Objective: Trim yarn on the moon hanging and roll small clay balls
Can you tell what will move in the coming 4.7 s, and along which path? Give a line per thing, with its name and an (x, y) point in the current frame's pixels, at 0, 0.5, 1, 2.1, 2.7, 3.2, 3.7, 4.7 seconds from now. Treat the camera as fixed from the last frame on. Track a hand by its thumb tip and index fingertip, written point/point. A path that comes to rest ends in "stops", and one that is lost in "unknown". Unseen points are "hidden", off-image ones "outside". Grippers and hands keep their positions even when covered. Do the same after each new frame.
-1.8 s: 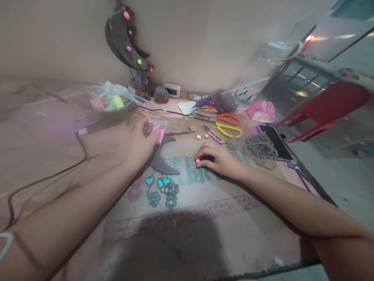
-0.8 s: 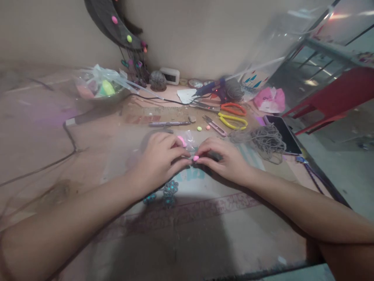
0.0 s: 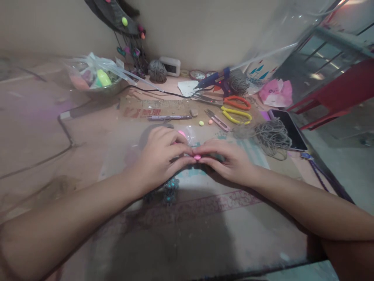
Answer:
small bag of pink clay: (184, 135) (180, 138) (144, 106) (148, 107) (149, 107) (149, 108) stops
small pink clay ball: (198, 158) (205, 155) hidden hidden hidden hidden (229, 160) (229, 160)
left hand: (197, 160)/(192, 155) (184, 146)/(182, 128) (152, 109)/(143, 98) (153, 108)/(146, 100) stops
right hand: (199, 162)/(192, 156) (205, 162)/(205, 155) (186, 166)/(167, 135) (198, 197)/(175, 163) (199, 207)/(175, 175) (199, 190)/(179, 156) (204, 145)/(181, 121) (212, 151)/(203, 141)

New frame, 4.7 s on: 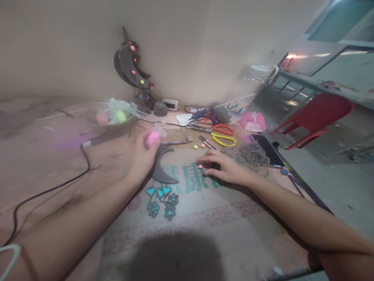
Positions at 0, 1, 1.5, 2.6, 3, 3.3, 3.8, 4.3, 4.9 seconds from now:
small bag of pink clay: (153, 138) (153, 137) (152, 137) (153, 138) (163, 142) (172, 153) (176, 153) (179, 153) (183, 168)
left hand: (158, 138)/(153, 132) (157, 137)/(152, 132) (157, 137)/(152, 132) (159, 137)/(153, 132) (170, 145)/(164, 132) (186, 161)/(179, 145) (184, 158)/(177, 158) (185, 159)/(183, 142) (178, 159)/(181, 162)
right hand: (205, 170)/(197, 161) (188, 183)/(174, 159) (181, 187)/(167, 164) unknown

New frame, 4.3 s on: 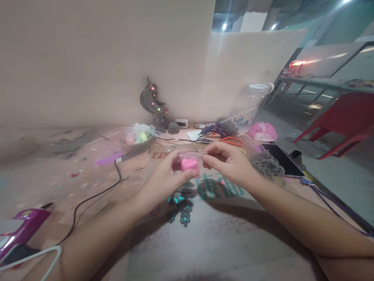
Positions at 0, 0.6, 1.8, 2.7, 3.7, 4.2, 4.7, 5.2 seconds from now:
small bag of pink clay: (189, 163) (193, 175) (184, 159) (145, 136) hidden hidden hidden hidden
small bag of purple clay: hidden hidden hidden hidden hidden (157, 132) (198, 171) (207, 166)
left hand: (194, 168)/(192, 154) (189, 168)/(191, 170) (175, 148)/(172, 155) (139, 141)/(137, 136) (133, 143)/(130, 144) (147, 128)/(153, 128) (201, 161)/(198, 165) (208, 165)/(204, 174)
right hand: (203, 157)/(204, 161) (198, 167)/(196, 170) (187, 146)/(191, 153) (145, 129)/(148, 127) (131, 137)/(132, 130) (164, 129)/(172, 136) (204, 167)/(206, 172) (202, 173)/(209, 174)

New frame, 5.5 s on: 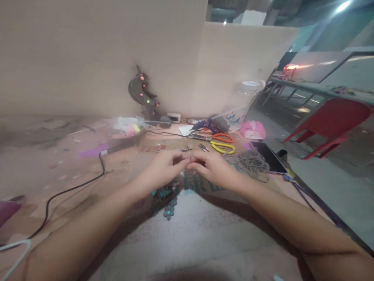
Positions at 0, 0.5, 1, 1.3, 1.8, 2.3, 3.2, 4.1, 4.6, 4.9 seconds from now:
small bag of purple clay: (191, 161) (191, 163) (190, 161) (191, 162) (188, 160) (191, 165) (190, 177) (191, 158) stops
left hand: (190, 161)/(188, 169) (191, 162)/(189, 170) (186, 161)/(187, 167) (186, 164)/(186, 167) (190, 161)/(187, 171) (194, 170)/(191, 177) (193, 172)/(184, 179) (198, 167)/(196, 146) (191, 162)/(195, 150) (195, 161)/(195, 148)
right hand: (188, 165)/(192, 171) (190, 169)/(193, 172) (191, 162)/(194, 169) (194, 165)/(197, 167) (188, 166)/(192, 171) (187, 172)/(197, 176) (190, 168)/(201, 181) (201, 154)/(191, 156) (195, 160)/(190, 154) (196, 159)/(192, 153)

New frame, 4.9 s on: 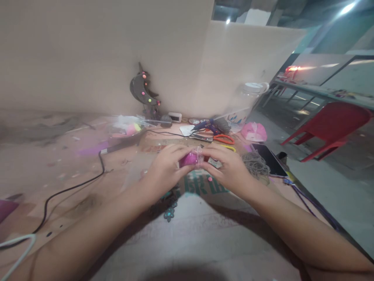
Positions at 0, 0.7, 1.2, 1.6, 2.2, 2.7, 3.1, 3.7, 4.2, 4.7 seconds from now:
small bag of purple clay: (191, 158) (186, 154) (191, 160) (192, 162) (185, 152) (193, 158) (191, 161) (180, 149) stops
small purple clay piece: hidden hidden hidden hidden (208, 153) (208, 153) (208, 154) (207, 154) (204, 155) (201, 161)
left hand: (197, 164)/(197, 150) (190, 160)/(192, 150) (196, 167)/(197, 157) (192, 165)/(197, 158) (191, 158)/(190, 154) (194, 164)/(196, 152) (197, 168)/(199, 160) (185, 154)/(182, 153) (183, 151)/(178, 151) (185, 153)/(183, 150)
right hand: (198, 161)/(194, 156) (206, 153)/(202, 153) (200, 163)/(195, 161) (200, 167)/(203, 171) (208, 152)/(208, 156) (201, 161)/(197, 157) (201, 162)/(198, 163) (205, 152)/(202, 154) (204, 157)/(196, 155) (198, 164)/(201, 164)

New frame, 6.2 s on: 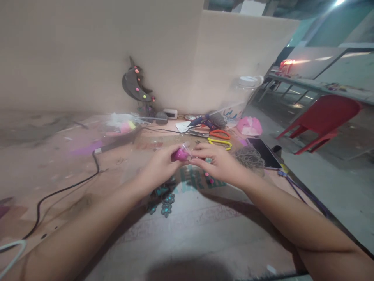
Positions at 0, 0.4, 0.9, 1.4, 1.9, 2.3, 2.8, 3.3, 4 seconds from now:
small bag of purple clay: (182, 154) (183, 154) (181, 159) (181, 153) (188, 157) (188, 165) (190, 162) (191, 163) (190, 159)
left hand: (188, 160)/(191, 154) (190, 157)/(189, 157) (194, 163)/(197, 148) (192, 155)/(188, 156) (188, 150)/(188, 145) (185, 155)/(185, 158) (188, 154)/(188, 156) (187, 155)/(186, 158) (185, 151)/(182, 158)
right hand: (191, 161)/(184, 159) (194, 155)/(196, 156) (193, 162)/(181, 161) (197, 150)/(196, 147) (197, 152)/(198, 154) (197, 158)/(197, 161) (198, 154)/(198, 157) (199, 153)/(199, 157) (196, 152)/(195, 152)

